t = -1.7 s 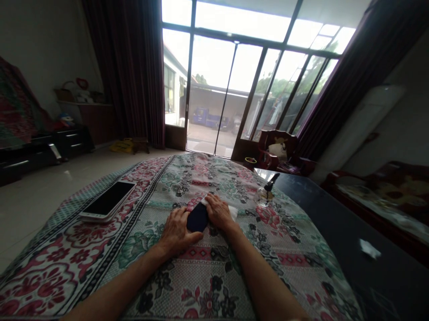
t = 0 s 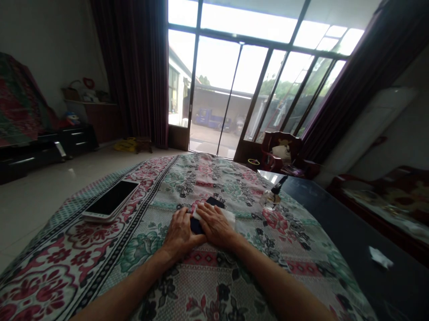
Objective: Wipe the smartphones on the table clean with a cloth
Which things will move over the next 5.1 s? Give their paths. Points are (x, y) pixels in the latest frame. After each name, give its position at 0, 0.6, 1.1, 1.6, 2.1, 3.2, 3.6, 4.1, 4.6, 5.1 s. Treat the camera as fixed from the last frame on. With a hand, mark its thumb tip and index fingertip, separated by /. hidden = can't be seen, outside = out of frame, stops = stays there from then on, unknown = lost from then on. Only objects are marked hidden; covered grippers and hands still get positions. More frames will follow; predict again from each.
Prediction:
dark blue smartphone: (203, 216) (202, 221) (205, 215) (205, 216) (211, 206) (209, 208) (208, 215) (205, 214) (211, 205) (207, 216)
white wiping cloth: (226, 216) (228, 212) (213, 199) (210, 205) (197, 222) (200, 229) (216, 207) (211, 217) (199, 221) (213, 200)
left hand: (202, 234)/(195, 217) (201, 234)/(194, 217) (205, 231)/(196, 213) (192, 223)/(198, 216) stops
right hand: (201, 220)/(194, 210) (207, 214)/(198, 208) (216, 204)/(211, 200) (214, 211)/(207, 208) (202, 230)/(194, 226) (208, 234)/(202, 233) (221, 211)/(217, 213) (218, 221)/(214, 222) (205, 226)/(198, 228) (217, 203)/(213, 202)

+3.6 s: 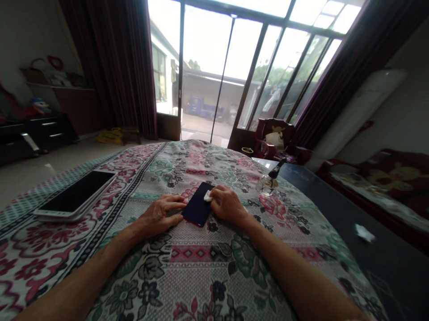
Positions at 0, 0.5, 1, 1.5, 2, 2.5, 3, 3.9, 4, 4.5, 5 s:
dark blue smartphone: (200, 205) (196, 205) (202, 194) (199, 206) (203, 193) (204, 192) (200, 204) (197, 204) (196, 204) (211, 194) (197, 202)
white wiping cloth: (208, 195) (203, 207) (189, 213) (206, 188) (195, 200) (193, 212) (207, 187) (223, 210) (222, 211) (209, 229) (225, 210)
left hand: (183, 216)/(189, 208) (183, 216)/(189, 208) (180, 214)/(187, 210) (183, 214)/(185, 213) (184, 214)/(185, 212) (184, 216)/(187, 209) (185, 217)/(189, 209) (189, 219)/(186, 200) (189, 219)/(185, 200) (185, 217)/(180, 199) (185, 214)/(180, 199)
right hand: (214, 200)/(210, 202) (211, 211)/(207, 213) (197, 217)/(188, 221) (209, 191)/(205, 190) (199, 210)/(192, 211) (201, 215)/(192, 215) (210, 189)/(203, 189) (214, 188)/(213, 194) (210, 188)/(212, 195) (188, 208)/(186, 209) (212, 187)/(211, 192)

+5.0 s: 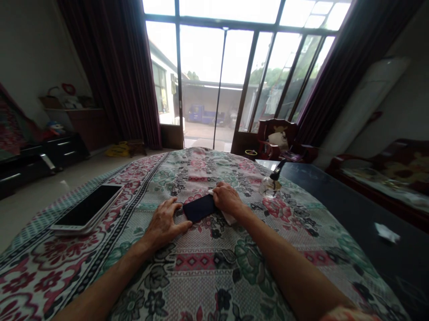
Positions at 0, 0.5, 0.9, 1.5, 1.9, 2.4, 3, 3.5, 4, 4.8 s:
dark blue smartphone: (200, 209) (194, 210) (216, 198) (217, 198) (216, 199) (218, 199) (206, 200) (202, 203) (206, 200) (202, 207)
white wiping cloth: (228, 216) (194, 200) (187, 208) (188, 204) (187, 211) (188, 207) (193, 216) (200, 212) (197, 212) (217, 203)
left hand: (188, 222)/(183, 207) (188, 219)/(185, 207) (188, 219)/(185, 207) (188, 222)/(186, 208) (190, 225)/(186, 208) (190, 228)/(186, 207) (190, 229)/(186, 207) (189, 227)/(186, 204) (190, 226)/(189, 202) (194, 223)/(190, 202)
right hand: (214, 193)/(213, 199) (198, 204)/(196, 205) (196, 211)/(187, 213) (196, 208)/(188, 209) (196, 215)/(189, 220) (198, 210)/(187, 214) (202, 224)/(190, 227) (208, 221)/(196, 221) (200, 223)/(192, 223) (222, 207)/(217, 209)

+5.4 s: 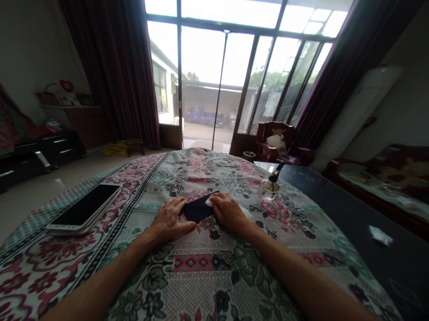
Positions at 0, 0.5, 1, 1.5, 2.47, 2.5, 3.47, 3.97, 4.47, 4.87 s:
white wiping cloth: (210, 202) (208, 205) (203, 201) (215, 210) (216, 203) (218, 202) (216, 196) (216, 193) (226, 205) (196, 202)
right hand: (214, 204)/(208, 204) (213, 208)/(206, 210) (208, 206)/(199, 206) (223, 211)/(216, 216) (221, 206)/(215, 209) (223, 205)/(217, 207) unknown

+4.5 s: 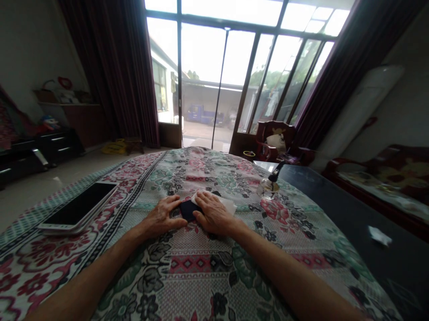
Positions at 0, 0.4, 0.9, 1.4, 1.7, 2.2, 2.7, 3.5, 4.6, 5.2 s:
dark blue smartphone: (190, 210) (190, 211) (211, 198) (205, 200) (205, 198) (212, 198) (205, 201) (196, 209) (193, 211) (197, 209)
white wiping cloth: (225, 204) (193, 201) (185, 204) (186, 221) (190, 211) (189, 201) (186, 219) (205, 201) (227, 209) (206, 195)
left hand: (186, 221)/(184, 203) (184, 221)/(183, 204) (179, 220)/(184, 206) (174, 223)/(183, 206) (173, 224)/(183, 206) (172, 223)/(183, 205) (173, 224)/(183, 205) (190, 222)/(186, 202) stops
right hand: (196, 212)/(196, 198) (196, 211)/(191, 201) (188, 219)/(182, 206) (199, 229)/(185, 230) (201, 215)/(190, 215) (192, 213)/(185, 203) (197, 229)/(183, 228) (209, 205)/(204, 205) (199, 210)/(193, 206) (210, 199)/(202, 195)

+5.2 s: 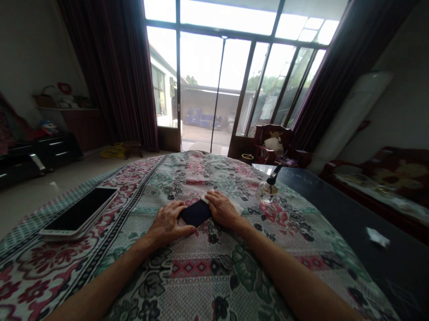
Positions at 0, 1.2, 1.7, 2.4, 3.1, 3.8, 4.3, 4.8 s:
dark blue smartphone: (197, 213) (198, 212) (201, 217) (201, 218) (198, 218) (188, 221) (204, 218) (205, 218)
white wiping cloth: (206, 199) (211, 197) (216, 203) (218, 209) (213, 208) (222, 217) (222, 208) (225, 209)
right hand: (210, 202)/(202, 198) (216, 203)/(207, 197) (222, 207)/(212, 203) (225, 214)/(216, 209) (215, 217)/(210, 208) (191, 219)/(185, 216) (223, 215)/(215, 211) (229, 217)/(219, 210)

